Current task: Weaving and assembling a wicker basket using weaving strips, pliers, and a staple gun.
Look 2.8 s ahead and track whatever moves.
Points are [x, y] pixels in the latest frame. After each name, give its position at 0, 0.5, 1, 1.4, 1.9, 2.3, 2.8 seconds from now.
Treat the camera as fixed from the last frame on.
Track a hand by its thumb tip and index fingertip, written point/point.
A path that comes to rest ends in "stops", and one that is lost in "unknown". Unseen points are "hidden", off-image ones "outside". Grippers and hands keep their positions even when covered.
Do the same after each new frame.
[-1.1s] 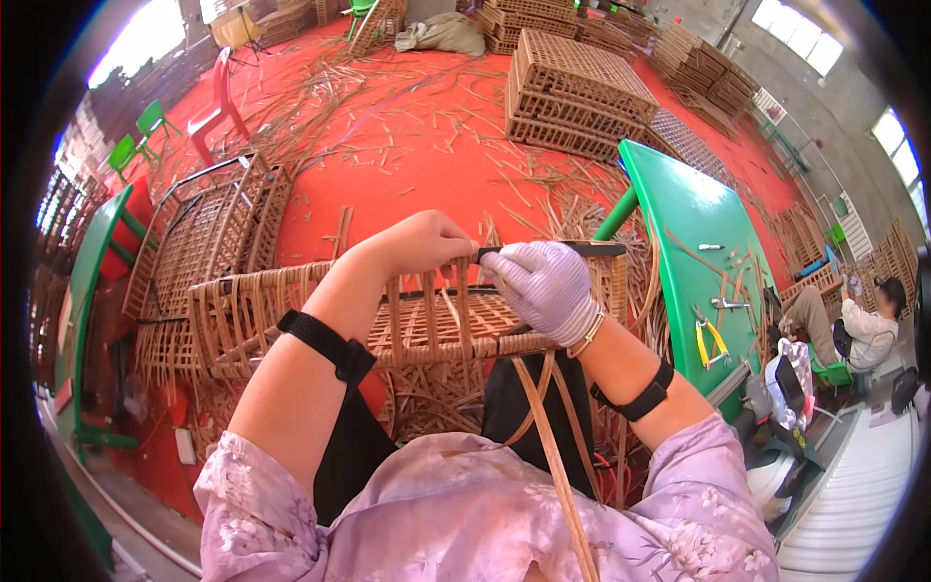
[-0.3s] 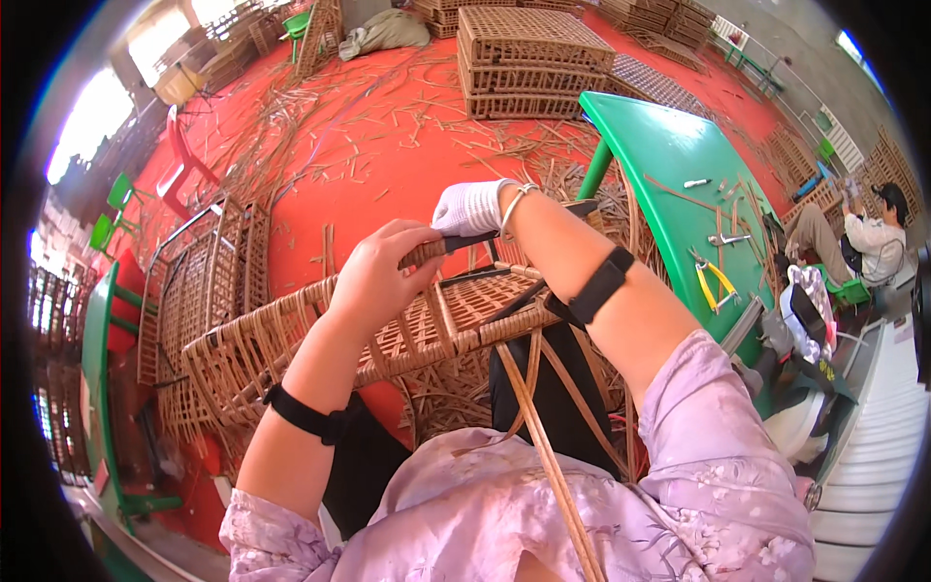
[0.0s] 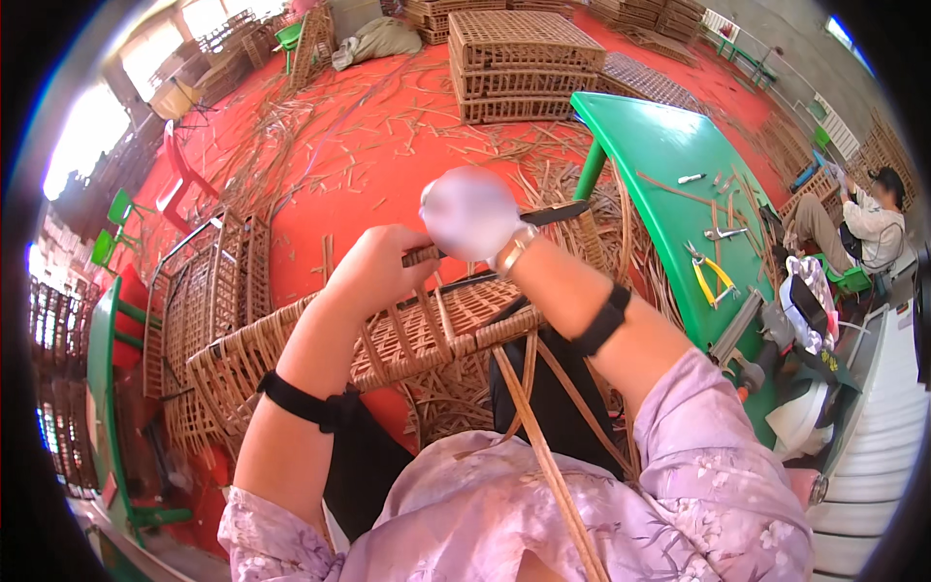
tan weaving strip: [441, 298] [440, 299] [433, 296] [438, 233] [423, 246] [425, 220] [445, 246]
left hand: [432, 261]/[427, 254] [435, 267]/[426, 268] [439, 274]/[437, 262] [434, 268]/[423, 215] [428, 265]/[408, 275] [428, 272]/[409, 268] [427, 293]/[415, 296]
right hand: [424, 217]/[435, 221] [442, 277]/[446, 284] [454, 261]/[467, 278] [434, 240]/[438, 249] [459, 300]/[458, 271] [424, 237]/[422, 255] [448, 280]/[439, 289]

